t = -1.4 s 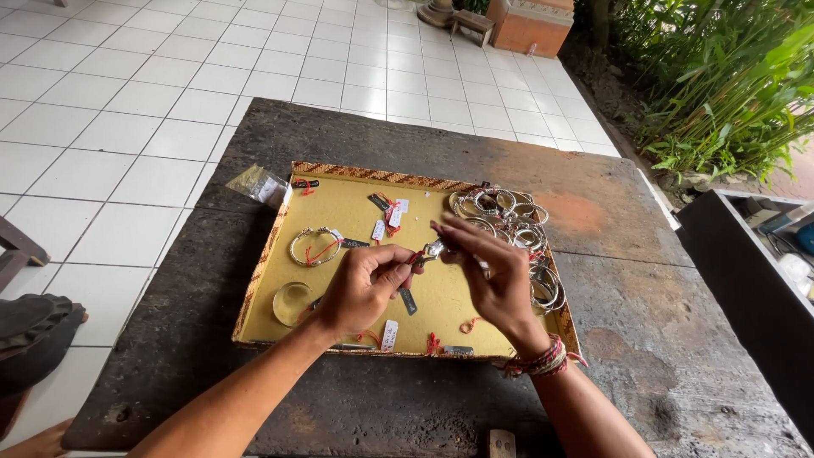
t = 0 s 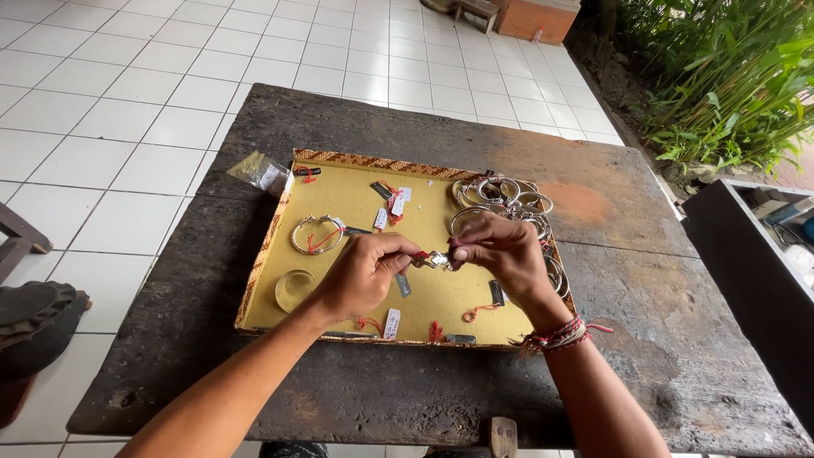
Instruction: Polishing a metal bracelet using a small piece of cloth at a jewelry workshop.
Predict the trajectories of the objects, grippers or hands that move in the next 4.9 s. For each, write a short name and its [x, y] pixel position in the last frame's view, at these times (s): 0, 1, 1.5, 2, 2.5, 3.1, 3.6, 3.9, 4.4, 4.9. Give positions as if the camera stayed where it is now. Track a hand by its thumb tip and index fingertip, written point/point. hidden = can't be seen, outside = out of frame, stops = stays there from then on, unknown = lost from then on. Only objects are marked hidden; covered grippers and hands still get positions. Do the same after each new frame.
silver bracelet with red string and tags: [435, 260] [422, 268] [426, 268] [420, 266] [423, 259] [426, 253] [428, 236] [417, 241] stops
small maroon polishing cloth: [457, 251] [439, 272] [449, 272] [438, 275] [446, 277] [445, 274] [426, 271] [419, 271] [419, 269] [438, 251]
left hand: [406, 254]/[421, 266] [416, 267]/[422, 284] [412, 263]/[422, 278] [412, 265]/[423, 279] [411, 255]/[426, 267] [403, 244]/[420, 242] [422, 248]/[431, 233] [419, 251]/[427, 252] [410, 245]/[422, 249] [411, 243]/[422, 253]
right hand: [447, 255]/[451, 245] [431, 266]/[441, 274] [440, 267]/[444, 274] [432, 271]/[439, 281] [435, 267]/[441, 280] [435, 262]/[437, 272] [427, 258]/[417, 247] [416, 264]/[408, 254] [412, 263]/[404, 252] [438, 250]/[424, 233]

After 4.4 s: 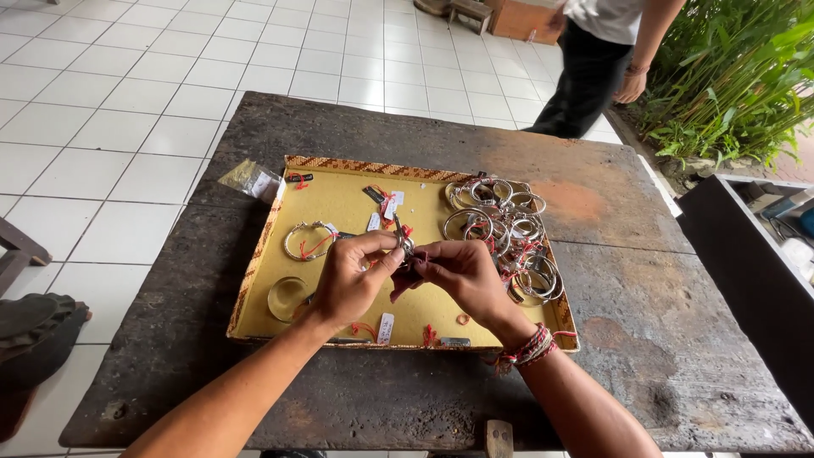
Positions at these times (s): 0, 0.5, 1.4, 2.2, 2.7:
silver bracelet with red string and tags: [404, 246] [402, 248] [409, 251] [410, 265] [413, 258]
small maroon polishing cloth: [408, 274] [428, 255] [434, 269] [426, 278] [450, 258]
left hand: [399, 250]/[412, 253] [400, 248]/[412, 257] [398, 246]/[410, 257] [423, 271]/[427, 274] [414, 262]/[418, 269]
right hand: [402, 268]/[393, 257] [429, 253]/[413, 237] [419, 276]/[411, 269] [429, 254]/[430, 250] [444, 248]/[443, 224]

